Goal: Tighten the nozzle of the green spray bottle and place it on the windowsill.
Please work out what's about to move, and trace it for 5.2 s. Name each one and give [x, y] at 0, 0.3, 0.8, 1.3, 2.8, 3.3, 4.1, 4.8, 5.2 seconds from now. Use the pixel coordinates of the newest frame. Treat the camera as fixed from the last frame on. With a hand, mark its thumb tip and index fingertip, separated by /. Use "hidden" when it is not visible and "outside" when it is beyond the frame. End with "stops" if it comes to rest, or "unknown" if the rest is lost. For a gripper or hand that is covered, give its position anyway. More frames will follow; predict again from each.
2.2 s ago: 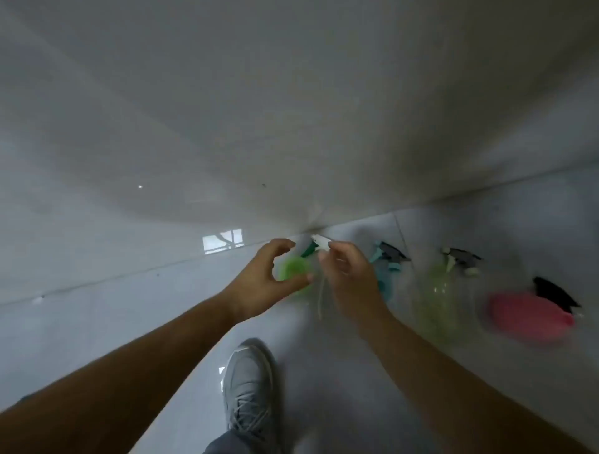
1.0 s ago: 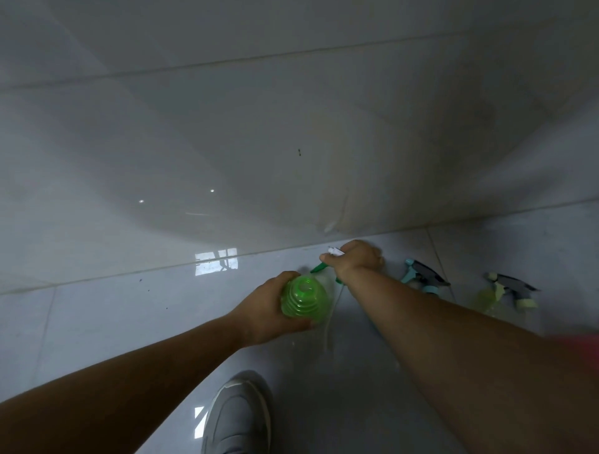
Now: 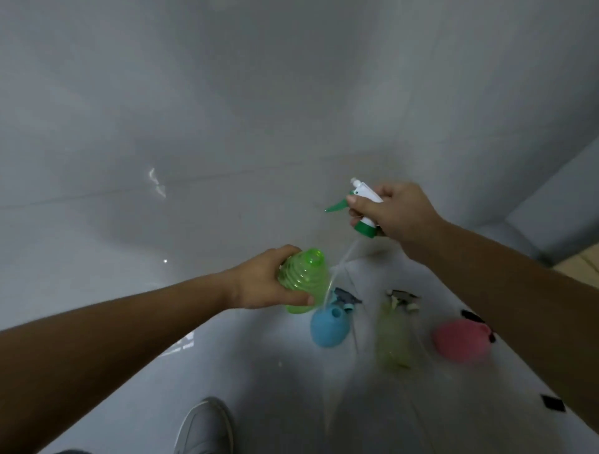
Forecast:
green ribbed bottle: [304, 279] [362, 255] [410, 268] [416, 272] [403, 289] [399, 273] [415, 213] outside outside
white and green spray nozzle: [364, 199] [559, 90] outside outside [565, 190] [569, 179] [581, 69] outside outside
left hand: [310, 301]/[307, 262] [391, 276]/[372, 234] [460, 299]/[437, 249] [483, 298]/[455, 252] [497, 312]/[457, 275] [490, 293]/[452, 259] [540, 201]/[477, 181] outside outside
right hand: [347, 200]/[355, 207] [520, 81]/[514, 91] outside outside [486, 225]/[483, 192] [488, 219]/[482, 189] [570, 162]/[513, 179] outside outside

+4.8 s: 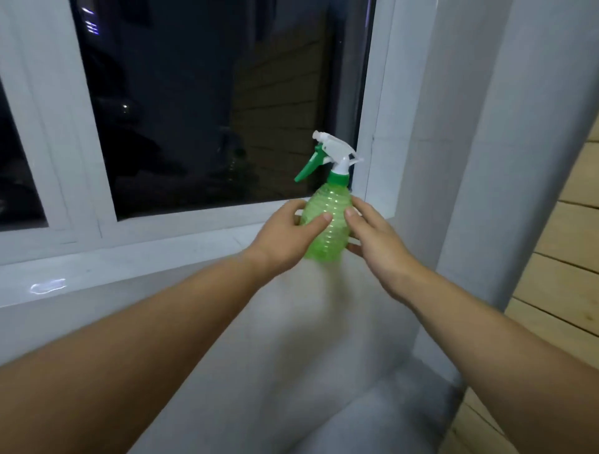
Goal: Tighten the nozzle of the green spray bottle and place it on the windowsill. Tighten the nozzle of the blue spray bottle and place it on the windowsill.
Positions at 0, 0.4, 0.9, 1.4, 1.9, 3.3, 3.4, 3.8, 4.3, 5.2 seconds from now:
green ribbed bottle: [327, 222] [331, 198] [325, 194] stops
white and green spray nozzle: [335, 153] [335, 144] [325, 145] [319, 159] stops
left hand: [331, 216]/[319, 212] [335, 190]/[328, 198] [328, 186]/[312, 201] [317, 201]/[304, 205] outside outside outside outside outside outside
right hand: [345, 208]/[335, 194] [343, 184]/[340, 187] [337, 185]/[332, 182] [345, 222]/[353, 215] outside outside outside outside outside [280, 452]/[290, 438]

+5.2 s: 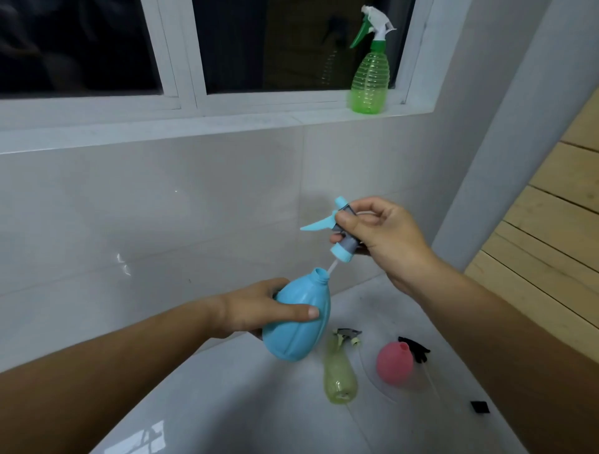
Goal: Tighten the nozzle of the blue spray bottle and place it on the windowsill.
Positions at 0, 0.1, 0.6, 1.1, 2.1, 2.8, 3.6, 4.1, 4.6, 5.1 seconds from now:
blue bottle: [299, 315] [301, 315] [297, 313] [297, 315] [312, 304] [320, 298] [320, 298] [313, 296] [317, 234] [349, 72]
grey and blue spray nozzle: [344, 225] [338, 235] [327, 240] [323, 244] [323, 227] [325, 220] [318, 218] [320, 221] [307, 160] outside
left hand: [316, 314]/[308, 300] [319, 308]/[315, 299] [318, 304]/[314, 296] [318, 300]/[313, 300] [329, 307]/[324, 291] [326, 288]/[329, 289] [326, 290]/[334, 291] [333, 290]/[310, 281] [319, 224]/[324, 220] [357, 71]/[333, 58]
right hand: [338, 216]/[343, 213] [330, 226]/[331, 223] [321, 239]/[314, 234] [320, 270]/[309, 240] [320, 251]/[315, 238] [322, 241]/[318, 235] [321, 239]/[315, 233] [319, 242]/[316, 241] [337, 216]/[324, 212] [372, 57]/[366, 58]

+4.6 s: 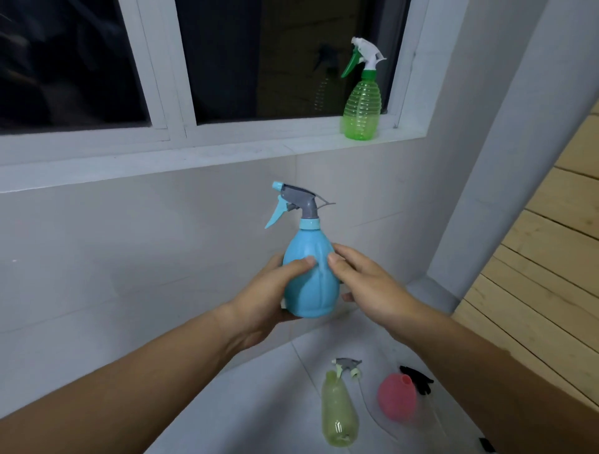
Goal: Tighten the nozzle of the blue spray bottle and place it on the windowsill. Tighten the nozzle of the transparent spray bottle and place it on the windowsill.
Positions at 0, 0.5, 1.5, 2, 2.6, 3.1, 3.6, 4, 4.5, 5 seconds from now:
blue bottle: [311, 273] [339, 109] [319, 113] stops
grey and blue spray nozzle: [299, 199] [341, 3] [319, 44] [319, 62] stops
transparent yellowish bottle: [338, 411] [338, 411] [338, 411] [338, 411] [338, 411] [336, 410] [336, 413] [335, 413] [330, 404] [316, 355]
grey and pale green spray nozzle: [347, 365] [347, 365] [347, 365] [347, 365] [347, 365] [343, 361] [339, 359] [327, 367] [328, 353] [357, 260]
left hand: [313, 262]/[318, 256] [348, 106]/[324, 92] [328, 111]/[306, 101] [324, 110]/[286, 93] [328, 350]/[315, 357] [342, 387]/[330, 393] [339, 393]/[326, 401] [337, 393]/[327, 398] [336, 391]/[320, 386] [330, 361]/[317, 336]
right hand: [331, 254]/[318, 249] [362, 92]/[357, 91] [339, 101]/[329, 99] [355, 115]/[353, 110] [352, 338]/[357, 354] [342, 359]/[342, 367] [336, 364]/[339, 368] [328, 367]/[339, 373] [329, 356]/[332, 356] [360, 264]/[359, 268]

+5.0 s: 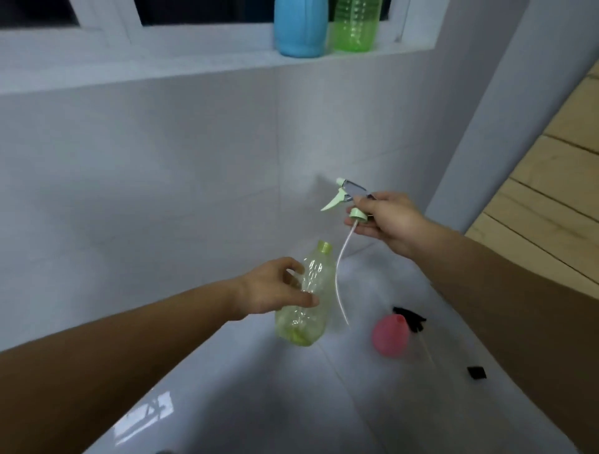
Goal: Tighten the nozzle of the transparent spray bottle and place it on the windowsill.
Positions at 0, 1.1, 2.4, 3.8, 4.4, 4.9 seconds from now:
transparent yellowish bottle: [307, 298] [301, 339] [303, 311] [302, 312] [305, 318] [303, 310]
grey and pale green spray nozzle: [351, 195] [417, 142] [319, 196] [325, 204] [329, 204] [324, 197]
left hand: [321, 303]/[307, 278] [307, 350]/[299, 311] [313, 312]/[308, 277] [312, 309]/[312, 278] [304, 312]/[317, 287] [310, 308]/[314, 279]
right hand: [354, 198]/[353, 204] [416, 153]/[412, 157] [319, 218]/[315, 208] [318, 229]/[308, 213] [322, 234]/[312, 223] [311, 220]/[309, 213]

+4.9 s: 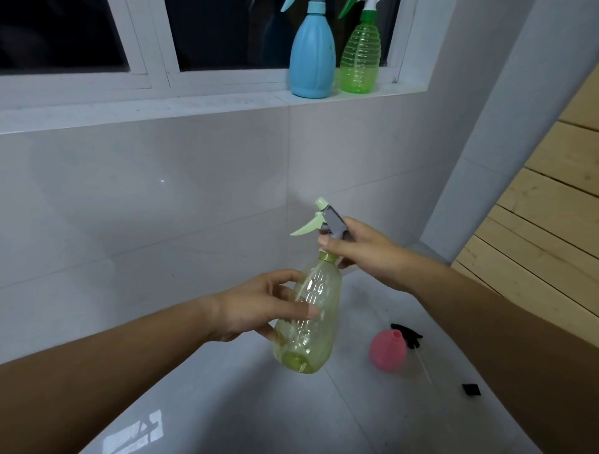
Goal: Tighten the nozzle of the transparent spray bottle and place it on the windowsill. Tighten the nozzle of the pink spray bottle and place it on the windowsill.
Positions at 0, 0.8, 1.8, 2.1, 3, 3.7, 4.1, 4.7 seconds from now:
transparent yellowish bottle: [310, 316] [308, 315] [301, 260] [294, 169] [247, 47] [248, 46] [248, 46] hidden
grey and pale green spray nozzle: [330, 220] [329, 225] [297, 172] [300, 65] outside outside outside hidden
left hand: [316, 314]/[320, 290] [320, 313]/[317, 284] [315, 259]/[297, 232] [296, 165]/[285, 137] [249, 36]/[238, 31] [245, 31]/[215, 27] [307, 140]/[292, 153] [388, 330]/[371, 313]
right hand: [318, 239]/[317, 232] [317, 246]/[314, 234] [320, 229]/[310, 235] [315, 146]/[308, 141] [255, 25]/[262, 15] [264, 34]/[274, 23] [341, 133]/[336, 138] [423, 307]/[428, 316]

